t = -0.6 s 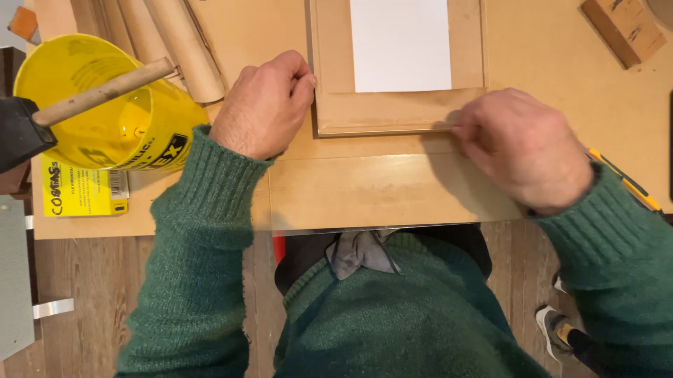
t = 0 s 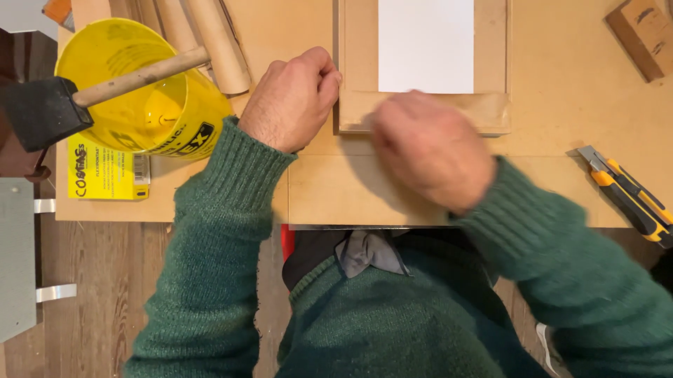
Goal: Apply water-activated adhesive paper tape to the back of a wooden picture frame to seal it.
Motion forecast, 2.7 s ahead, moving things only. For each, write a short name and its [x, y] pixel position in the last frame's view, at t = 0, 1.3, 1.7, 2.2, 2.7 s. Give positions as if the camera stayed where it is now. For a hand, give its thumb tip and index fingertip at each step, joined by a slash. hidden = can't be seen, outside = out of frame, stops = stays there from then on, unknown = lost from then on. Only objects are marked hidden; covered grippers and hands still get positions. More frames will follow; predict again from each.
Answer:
left hand: [335, 72]/[327, 79] [350, 101]/[326, 117] [337, 85]/[313, 111] [386, 162]/[372, 154] [382, 158]/[362, 162]
right hand: [387, 134]/[392, 134] [558, 195]/[578, 194] [562, 194]/[583, 183] [414, 182]/[425, 124] [391, 161]/[399, 103]

